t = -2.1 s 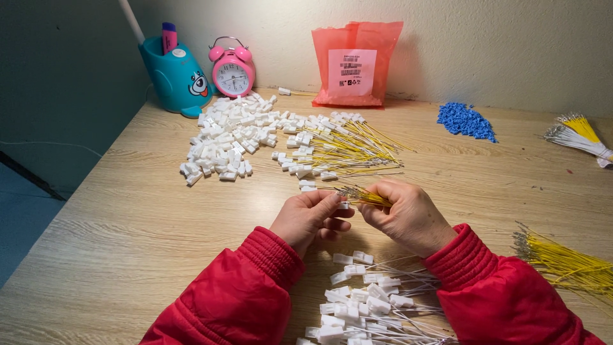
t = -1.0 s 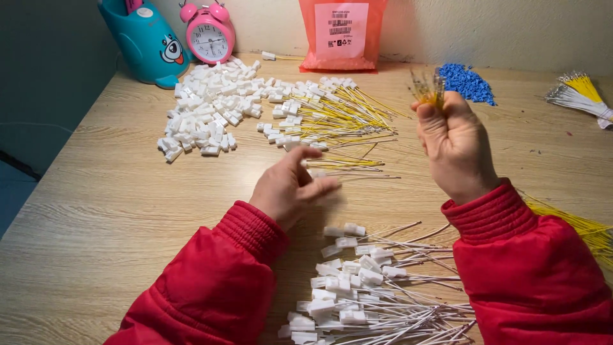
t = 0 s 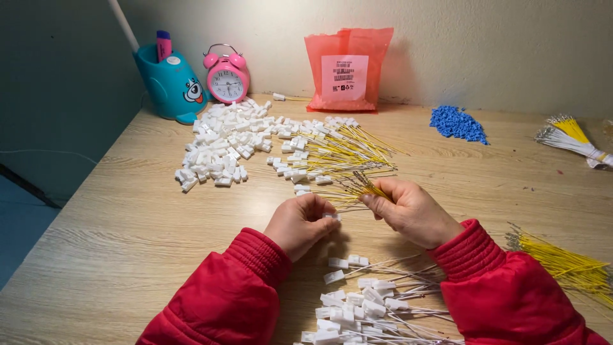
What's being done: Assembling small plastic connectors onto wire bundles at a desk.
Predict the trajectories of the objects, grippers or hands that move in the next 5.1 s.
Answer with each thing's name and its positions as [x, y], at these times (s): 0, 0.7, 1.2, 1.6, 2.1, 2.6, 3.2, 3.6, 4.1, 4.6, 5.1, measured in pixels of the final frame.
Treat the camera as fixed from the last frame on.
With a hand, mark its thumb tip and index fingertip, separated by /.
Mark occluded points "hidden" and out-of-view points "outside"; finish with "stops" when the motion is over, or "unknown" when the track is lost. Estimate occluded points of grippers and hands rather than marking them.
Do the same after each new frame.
handful of yellow wires: [368, 189] [362, 197] [366, 196] [366, 193] [367, 196] [363, 199] [358, 199] [423, 141] [370, 178] [367, 195] [365, 195]
white connector with wire: [333, 218] [337, 206] [338, 209] [332, 207] [336, 210] [340, 211] [336, 208] [323, 206] [324, 207] hidden hidden
white connector with wire: [333, 277] [333, 277] [333, 277] [333, 277] [333, 277] [333, 277] [333, 277] [333, 277] [332, 243] [331, 212] [335, 206]
left hand: [338, 226]/[335, 215] [336, 204]/[337, 202] [340, 209]/[339, 204] [334, 214]/[336, 202] [331, 208]/[336, 197] [333, 209]/[335, 200] [331, 206]/[332, 197] [336, 213]/[333, 192] [333, 281]/[323, 269] [331, 210]/[329, 194] [335, 206]/[336, 199]
right hand: [365, 196]/[367, 208] [350, 210]/[347, 209] [351, 206]/[350, 208] [360, 203]/[359, 200] [365, 205]/[362, 205] [359, 209]/[357, 209] [350, 209]/[349, 211] [414, 149]/[405, 151] [361, 191]/[370, 206] [355, 205]/[358, 213] [353, 203]/[353, 209]

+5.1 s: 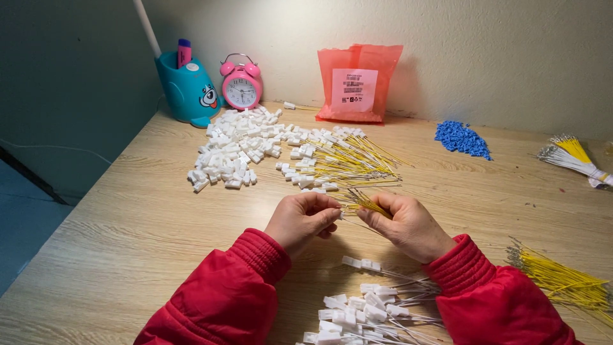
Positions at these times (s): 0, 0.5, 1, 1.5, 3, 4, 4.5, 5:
white connector with wire: [340, 214] [339, 212] [340, 212] [342, 213] [314, 208] hidden hidden hidden
white connector with wire: [371, 265] [371, 265] [371, 265] [371, 265] [363, 237] [342, 220] [341, 222] [340, 212]
left hand: [340, 214]/[341, 207] [334, 207]/[338, 203] [336, 206]/[340, 204] [338, 206]/[340, 205] [361, 242]/[366, 229] [347, 212]/[345, 211] [346, 212]/[345, 214] [336, 203]/[340, 201]

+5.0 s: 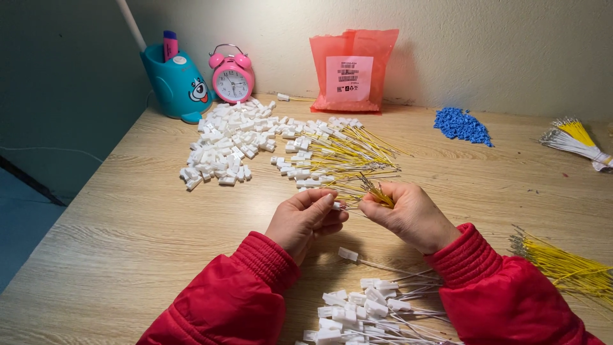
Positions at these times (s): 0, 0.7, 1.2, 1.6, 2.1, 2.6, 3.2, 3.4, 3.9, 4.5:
handful of yellow wires: [379, 195] [371, 197] [373, 192] [372, 191] [367, 196] [362, 197] [422, 166] [404, 177] [392, 185] [377, 192]
white connector with wire: [348, 254] [348, 254] [348, 254] [348, 254] [348, 254] [348, 254] [348, 254] [349, 256] [346, 215] [336, 205]
left hand: [334, 196]/[337, 194] [340, 206]/[342, 203] [329, 199]/[338, 193] [332, 200]/[339, 193] [335, 201]/[340, 194] [338, 201]/[343, 194] [353, 239]/[350, 216] [354, 265]/[355, 253] [344, 218]/[347, 205] [332, 206]/[335, 195]
right hand: [361, 208]/[362, 212] [351, 208]/[351, 207] [353, 201]/[352, 204] [354, 198]/[353, 202] [351, 203]/[349, 207] [351, 204]/[351, 209] [410, 156]/[399, 159] [391, 179]/[381, 178] [368, 190]/[366, 188] [359, 201]/[363, 209]

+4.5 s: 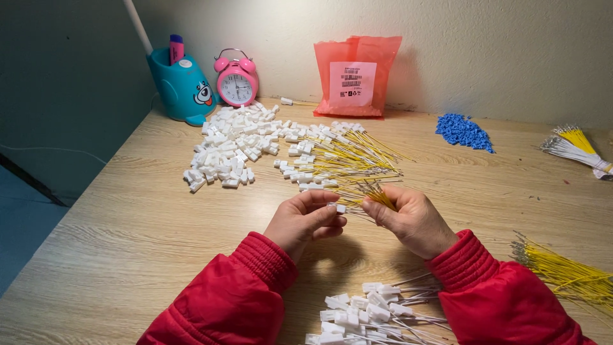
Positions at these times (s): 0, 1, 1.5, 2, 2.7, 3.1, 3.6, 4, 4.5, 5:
handful of yellow wires: [379, 196] [366, 204] [370, 191] [429, 150] [383, 184] [374, 183] [372, 191] [367, 199] [371, 196] [373, 196]
pile of white-wired connectors: [370, 315] [370, 315] [370, 315] [370, 315] [367, 301] [348, 299] stops
white connector with wire: hidden hidden hidden hidden hidden hidden [355, 246] [343, 205] [342, 210] [341, 210]
left hand: [334, 209]/[337, 199] [341, 214]/[341, 203] [341, 207]/[338, 197] outside/[429, 282] outside/[395, 300] [349, 245]/[349, 230] [354, 249]/[357, 239] [340, 202]/[342, 198] stops
right hand: [361, 204]/[365, 213] [360, 213]/[360, 214] [371, 199]/[363, 206] [416, 158]/[403, 158] [372, 192]/[370, 210] [366, 190]/[363, 203] [364, 200]/[369, 209] [354, 208]/[361, 216] [354, 207]/[360, 213] [356, 206]/[358, 205]

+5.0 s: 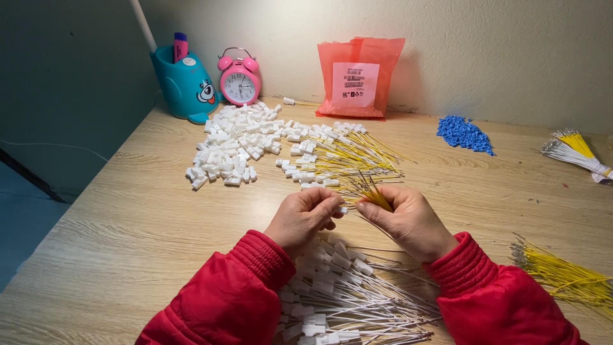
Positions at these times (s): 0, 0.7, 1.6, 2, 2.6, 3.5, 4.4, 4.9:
handful of yellow wires: [374, 196] [380, 195] [377, 195] [369, 196] [366, 197] [387, 171] [370, 195] [374, 200]
white connector with wire: [342, 210] [336, 201] [342, 202] [346, 205] [343, 208] [329, 205] [329, 205] hidden
white connector with wire: hidden hidden hidden hidden hidden hidden [334, 247] [332, 210]
left hand: [339, 200]/[343, 202] [333, 196]/[335, 190] [338, 203]/[338, 193] [340, 205]/[341, 197] [343, 207]/[343, 197] [339, 250]/[345, 242] [332, 246]/[340, 242] [330, 211]/[337, 199]
right hand: [357, 206]/[359, 206] [365, 206]/[366, 205] [363, 205]/[363, 206] [361, 206]/[361, 209] [358, 209]/[358, 212] [381, 176]/[381, 193] [362, 204]/[364, 207] [360, 209]/[357, 209]

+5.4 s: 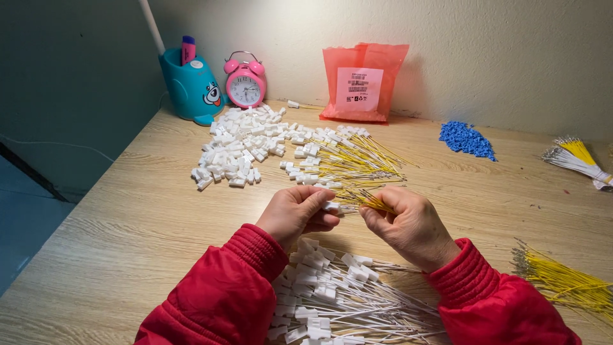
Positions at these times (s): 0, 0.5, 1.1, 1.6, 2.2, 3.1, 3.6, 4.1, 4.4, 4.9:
handful of yellow wires: [373, 201] [370, 199] [365, 200] [362, 203] [361, 206] [418, 161] [398, 171] [382, 179] [377, 199] [374, 199]
white connector with wire: hidden hidden hidden hidden hidden hidden hidden [368, 252] [346, 209] [347, 211]
left hand: [329, 193]/[334, 195] [328, 188]/[335, 198] [341, 193]/[344, 199] [336, 192]/[342, 200] [336, 190]/[341, 196] [319, 180]/[320, 181] [369, 262]/[364, 255] [369, 258]/[367, 248] [346, 203]/[347, 194] [346, 203]/[347, 205]
right hand: [366, 210]/[368, 212] [366, 207]/[367, 209] [363, 209]/[364, 210] [360, 212]/[357, 210] [358, 214]/[357, 214] [404, 167]/[394, 171] [390, 174]/[388, 193] [378, 187]/[378, 198] [364, 205]/[364, 213] [356, 209]/[355, 205]

